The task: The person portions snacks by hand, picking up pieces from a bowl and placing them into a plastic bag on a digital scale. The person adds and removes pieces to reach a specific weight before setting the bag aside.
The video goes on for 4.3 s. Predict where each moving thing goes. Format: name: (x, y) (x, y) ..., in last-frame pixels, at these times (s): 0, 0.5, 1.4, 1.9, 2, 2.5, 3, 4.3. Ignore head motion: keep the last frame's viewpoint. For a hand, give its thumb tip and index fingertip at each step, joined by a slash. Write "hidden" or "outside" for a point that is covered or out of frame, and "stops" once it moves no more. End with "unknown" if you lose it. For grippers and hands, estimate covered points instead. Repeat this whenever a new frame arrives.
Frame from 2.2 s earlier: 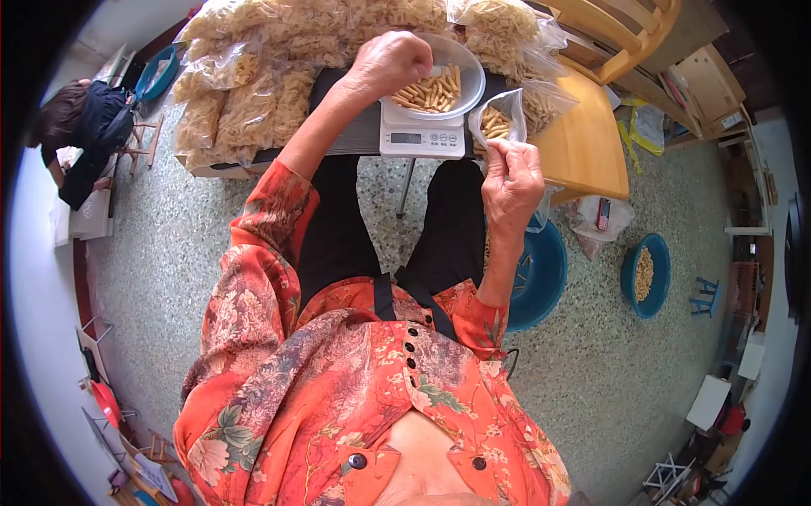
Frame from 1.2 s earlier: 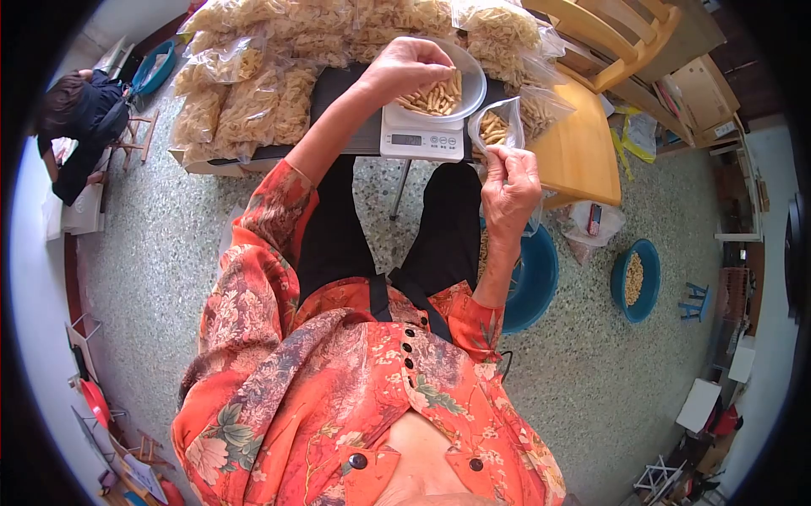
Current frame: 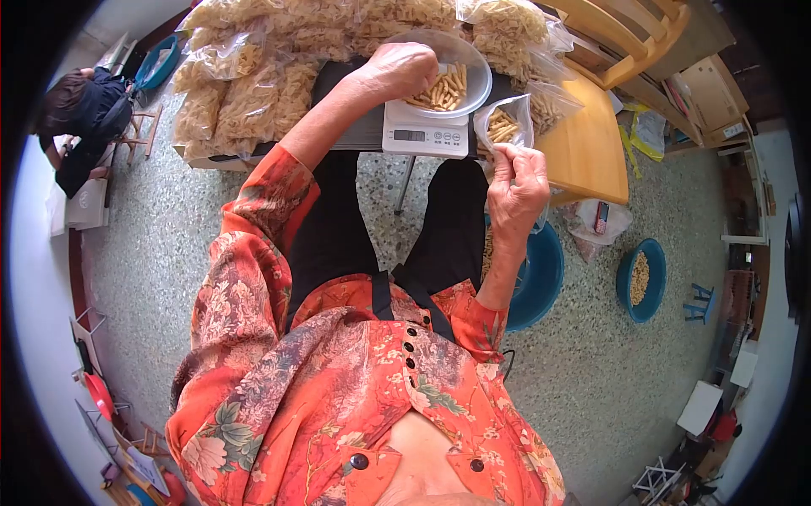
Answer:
left hand: (418, 78)/(421, 81) (421, 84)/(422, 84) (494, 114)/(491, 111) (444, 72)/(443, 70) (420, 70)/(422, 68) (409, 82)/(412, 84) (411, 79)/(416, 77) (426, 66)/(431, 65)

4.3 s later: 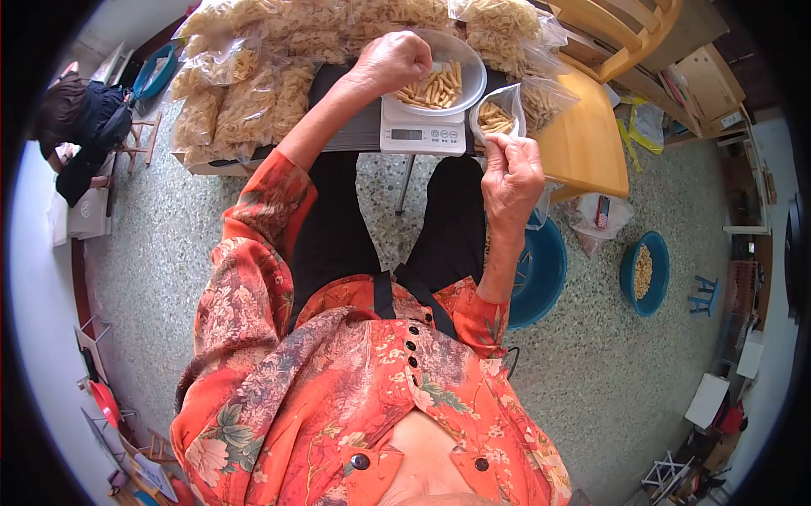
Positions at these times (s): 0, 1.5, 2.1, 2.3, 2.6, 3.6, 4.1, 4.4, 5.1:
left hand: (420, 65)/(424, 64) (497, 109)/(485, 108) (497, 179)/(486, 171) (480, 191)/(468, 179) (455, 176)/(449, 163) (443, 83)/(461, 79) (413, 56)/(414, 58) (447, 77)/(433, 74) (458, 66)/(446, 72)

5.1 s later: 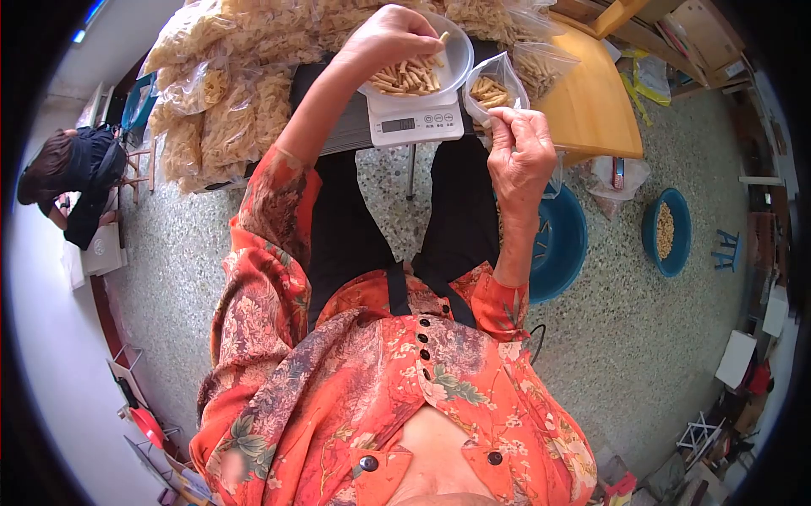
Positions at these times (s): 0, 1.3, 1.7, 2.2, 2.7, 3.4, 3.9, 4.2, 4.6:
yellow snack stick: hidden hidden hidden (447, 53) (493, 89) hidden hidden hidden hidden
yellow snack stick: hidden hidden hidden hidden hidden hidden (435, 46) (453, 53) hidden
left hand: (438, 43)/(427, 52) (415, 55)/(414, 51) (414, 53)/(417, 53) (443, 52)/(447, 52) (498, 70)/(490, 63) (412, 70)/(417, 67) (427, 53)/(427, 51) (430, 39)/(435, 39) (495, 78)/(491, 66)

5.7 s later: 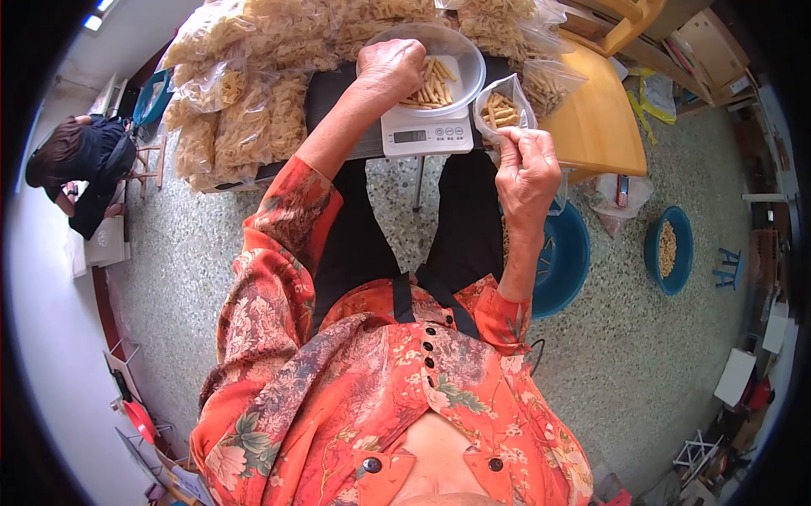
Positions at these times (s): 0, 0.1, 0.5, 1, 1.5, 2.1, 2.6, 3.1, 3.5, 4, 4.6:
yellow snack stick: hidden hidden (425, 64) (476, 68) hidden hidden hidden hidden hidden hidden hidden
yellow snack stick: hidden hidden hidden hidden hidden hidden hidden hidden (444, 53) (495, 87) hidden
left hand: (414, 77)/(411, 71) (411, 79)/(410, 71) (407, 72)/(403, 64) (464, 72)/(466, 74) (510, 98)/(498, 85) (438, 82)/(440, 79) (437, 91)/(450, 95) (433, 90)/(440, 88) (440, 61)/(436, 57) (489, 69)/(487, 75) (432, 80)/(434, 76)

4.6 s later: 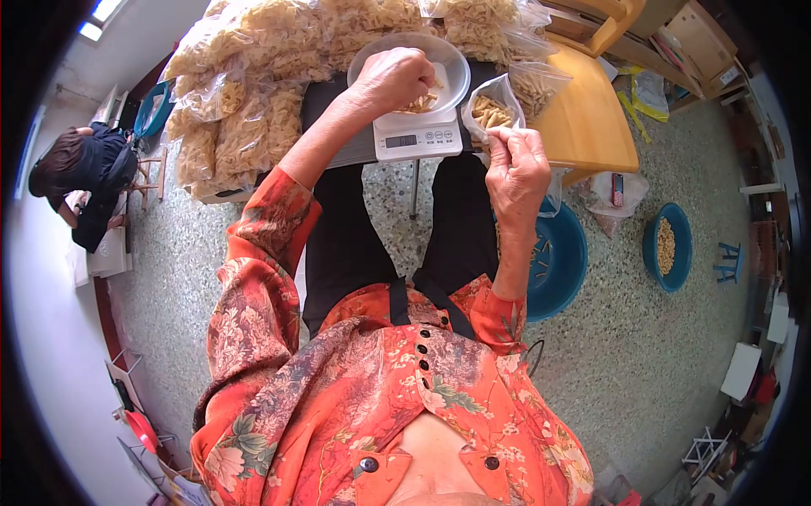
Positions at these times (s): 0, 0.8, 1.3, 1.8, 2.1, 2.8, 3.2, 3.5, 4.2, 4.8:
yellow snack stick: hidden (443, 76) (470, 80) hidden hidden hidden hidden hidden hidden hidden
yellow snack stick: hidden hidden hidden hidden hidden (434, 86) (456, 83) (487, 101) hidden hidden
left hand: (420, 87)/(423, 83) (436, 79)/(435, 73) (462, 75)/(464, 76) (435, 70)/(436, 66) (413, 97)/(417, 93) (425, 84)/(427, 81) (447, 74)/(450, 75) (481, 90)/(480, 88) (416, 95)/(424, 93) (417, 95)/(422, 95)

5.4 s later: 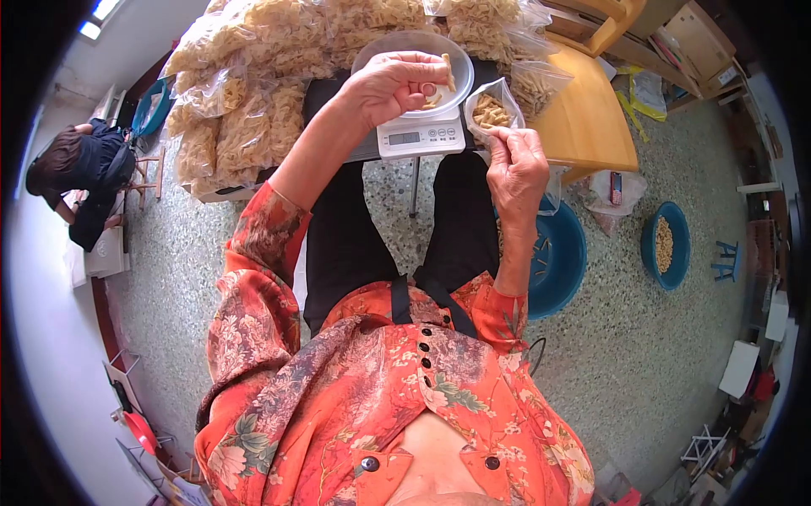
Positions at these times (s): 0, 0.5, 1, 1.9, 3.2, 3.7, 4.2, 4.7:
yellow snack stick: (449, 72) (495, 101) hidden hidden hidden hidden hidden hidden
left hand: (445, 67)/(445, 64) (496, 89)/(488, 81) (416, 78)/(416, 74) (402, 92)/(412, 90) (497, 98)/(489, 91) (415, 78)/(417, 75) (413, 87)/(419, 84) (426, 74)/(427, 67)

